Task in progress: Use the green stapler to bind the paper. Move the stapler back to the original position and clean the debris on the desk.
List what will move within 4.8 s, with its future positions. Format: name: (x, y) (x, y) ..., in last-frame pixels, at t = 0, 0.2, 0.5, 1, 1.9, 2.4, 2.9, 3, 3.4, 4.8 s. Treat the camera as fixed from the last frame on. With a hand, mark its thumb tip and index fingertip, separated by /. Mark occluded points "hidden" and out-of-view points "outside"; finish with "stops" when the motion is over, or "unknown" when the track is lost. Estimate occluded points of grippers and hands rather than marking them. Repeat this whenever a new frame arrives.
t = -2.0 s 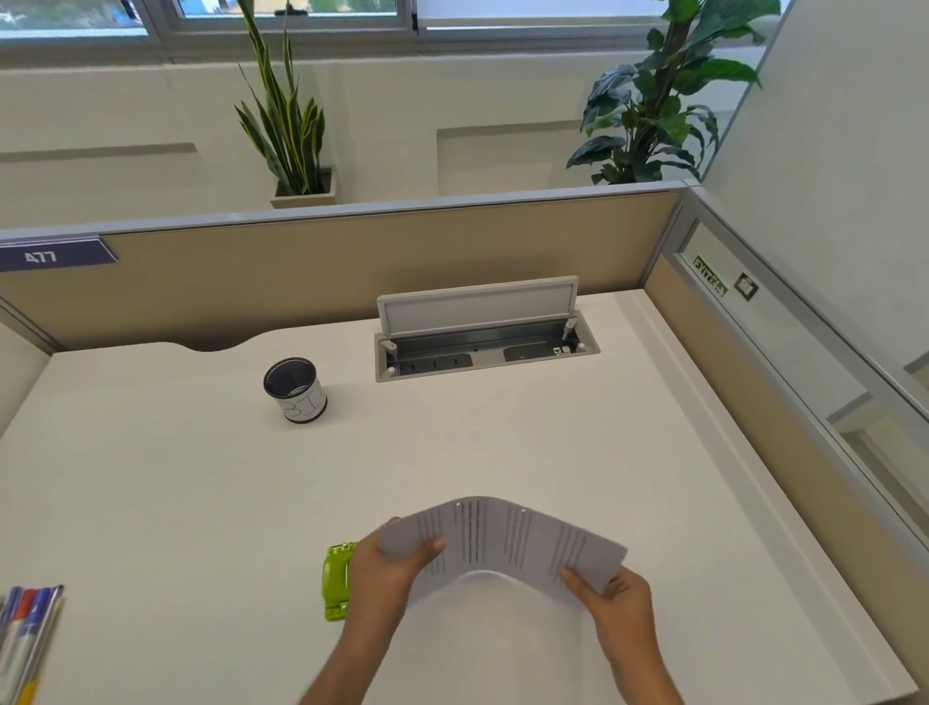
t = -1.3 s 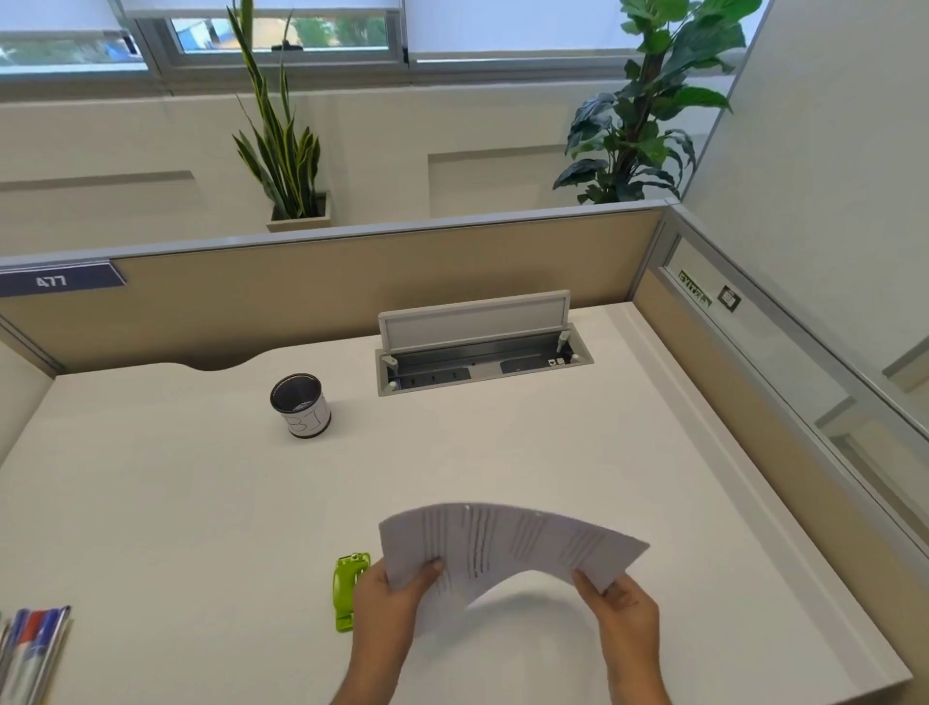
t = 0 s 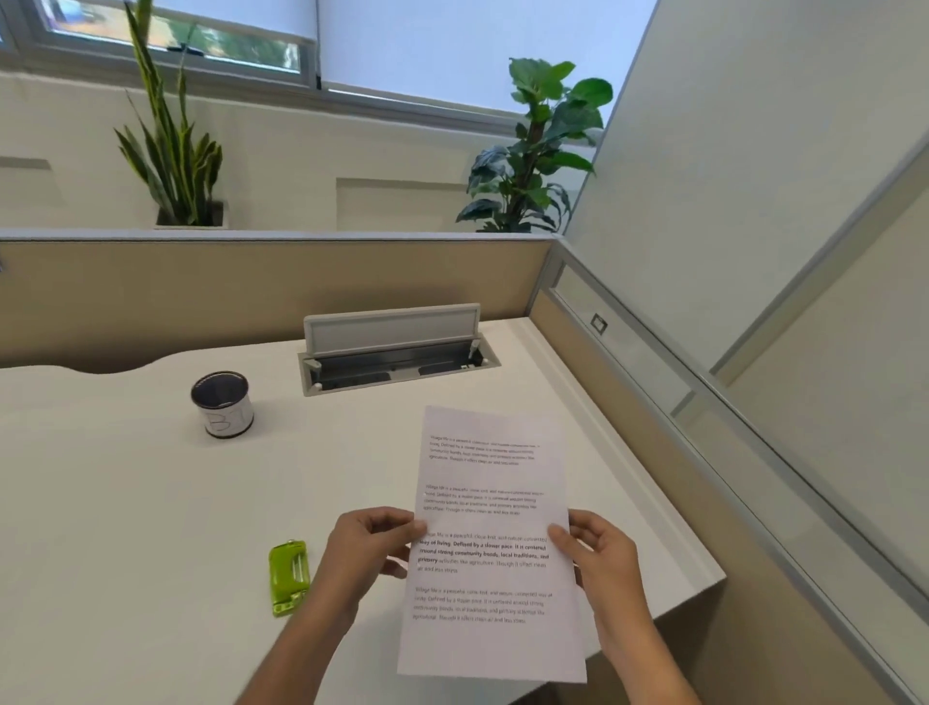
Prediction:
printed white paper sheets: (492, 538) (525, 522) (552, 498) (557, 485) (555, 493) (549, 486) stops
green stapler: (289, 577) (289, 577) (289, 577) (289, 577) (289, 577) (289, 577) (289, 577) (289, 577) (294, 574) (236, 608)
left hand: (423, 527)/(422, 530) (463, 511)/(462, 513) (503, 489)/(497, 493) (528, 480)/(518, 486) (527, 494)/(516, 499) (496, 498)/(493, 498) (305, 589)/(285, 537) (299, 594)/(273, 538) (301, 598)/(285, 533) (221, 625)/(221, 565)
right hand: (551, 529)/(554, 520) (585, 506)/(589, 499) (601, 478)/(603, 469) (596, 462)/(597, 454) (592, 475)/(595, 469) (576, 477)/(576, 465) (397, 567)/(390, 548) (363, 585)/(358, 556) (315, 598)/(320, 545) (215, 646)/(226, 559)

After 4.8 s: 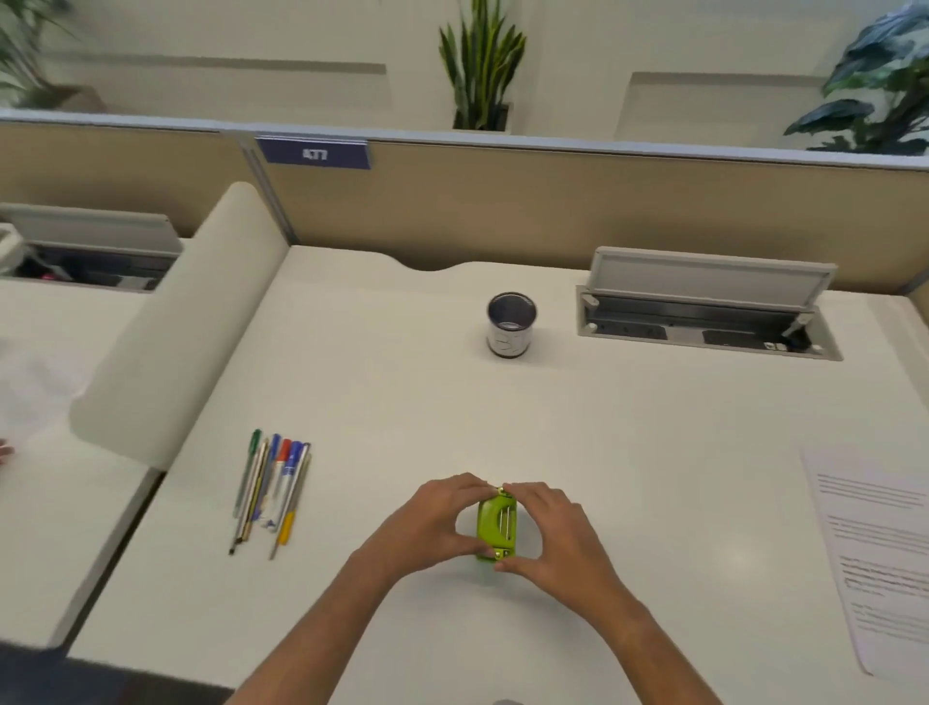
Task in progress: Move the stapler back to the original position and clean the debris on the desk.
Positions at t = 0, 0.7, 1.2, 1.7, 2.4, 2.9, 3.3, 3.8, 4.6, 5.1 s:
green stapler: (496, 525) (376, 500) (377, 505) (369, 501) stops
tiny paper scraps: hidden (547, 491) (547, 491) (547, 491) (547, 491) (547, 491) (541, 519) (552, 539) stops
left hand: (495, 547)/(498, 489) (357, 517)/(369, 466) (359, 523)/(371, 469) (444, 524)/(446, 460) (518, 500)/(500, 454) stops
right hand: (489, 563)/(502, 485) (349, 522)/(375, 475) (355, 531)/(379, 474) (556, 548)/(589, 493) (557, 556)/(565, 542) (576, 518)/(566, 489) (591, 553)/(547, 519) (574, 574)/(555, 540) (540, 538)/(547, 524) (548, 543)/(559, 540)

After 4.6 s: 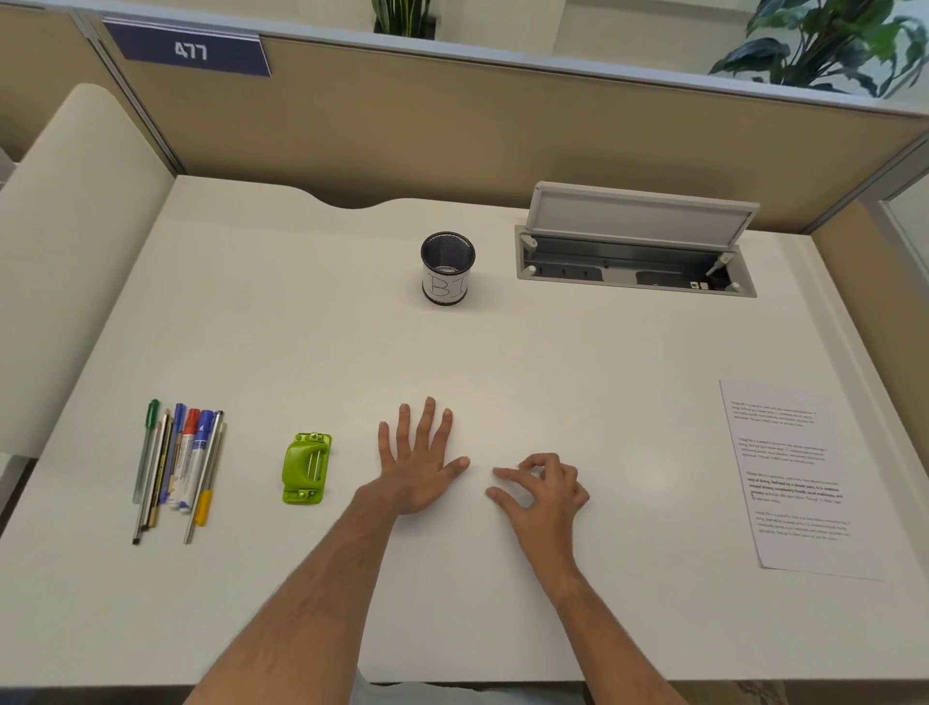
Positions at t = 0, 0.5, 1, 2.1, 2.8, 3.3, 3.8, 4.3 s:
left hand: (463, 456)/(445, 409) (463, 457)/(445, 410) (463, 457)/(445, 410) (462, 457)/(445, 411) (462, 457)/(444, 410) (463, 458)/(447, 411) (417, 315)/(405, 285) (381, 298)/(378, 287)
right hand: (487, 488)/(494, 474) (495, 492)/(506, 488) (492, 511)/(488, 490) (481, 484)/(488, 484) (492, 481)/(486, 489) (523, 477)/(521, 482) (466, 284)/(462, 289) (460, 242)/(459, 255)

